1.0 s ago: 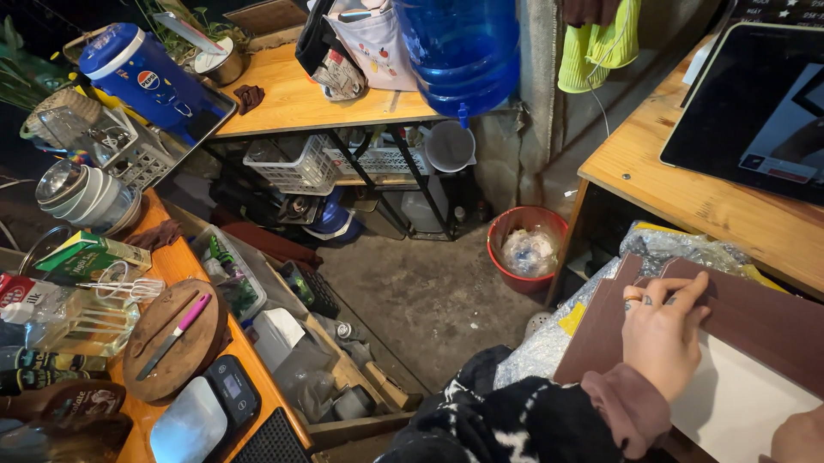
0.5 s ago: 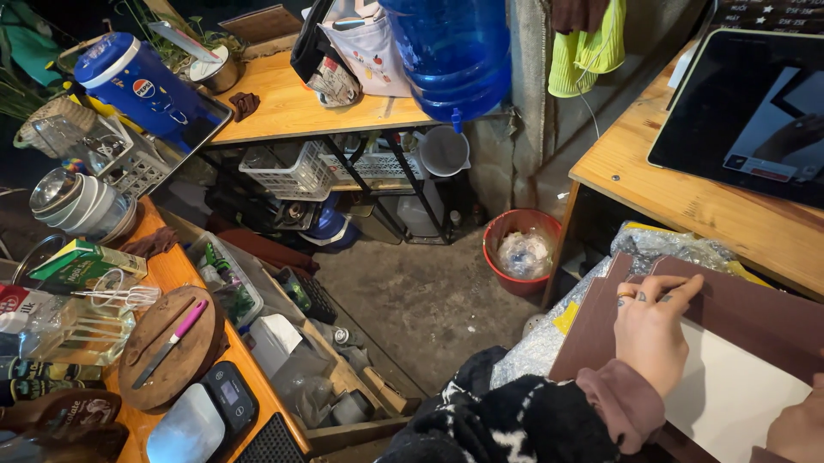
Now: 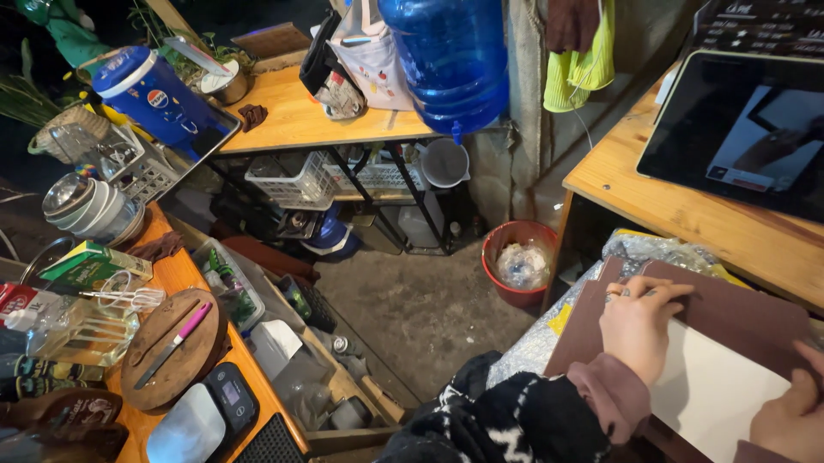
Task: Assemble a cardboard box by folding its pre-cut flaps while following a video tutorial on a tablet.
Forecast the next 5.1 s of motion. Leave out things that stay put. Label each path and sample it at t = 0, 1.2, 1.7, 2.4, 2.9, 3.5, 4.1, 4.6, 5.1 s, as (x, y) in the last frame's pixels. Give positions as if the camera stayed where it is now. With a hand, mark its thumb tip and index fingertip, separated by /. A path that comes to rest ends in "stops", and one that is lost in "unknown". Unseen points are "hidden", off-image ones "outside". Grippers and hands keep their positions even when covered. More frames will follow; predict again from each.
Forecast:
brown and white cardboard box blank: (702, 387) (701, 388) (698, 389) (697, 386) (655, 360) (704, 376) stops
left hand: (673, 302)/(690, 289) (668, 312)/(690, 297) (705, 316)/(691, 296) (664, 314)/(700, 281) (642, 279)/(667, 273) (683, 323)/(721, 282) (705, 316)/(715, 299) (709, 310)/(717, 300) (706, 300)/(719, 292)
right hand: (804, 375)/(796, 345) (799, 362)/(796, 338) (782, 357)/(784, 338) (779, 397)/(806, 336) (767, 340)/(741, 316) (814, 381)/(814, 332) (795, 362)/(808, 344) (807, 361)/(806, 349) (808, 359)/(802, 338)

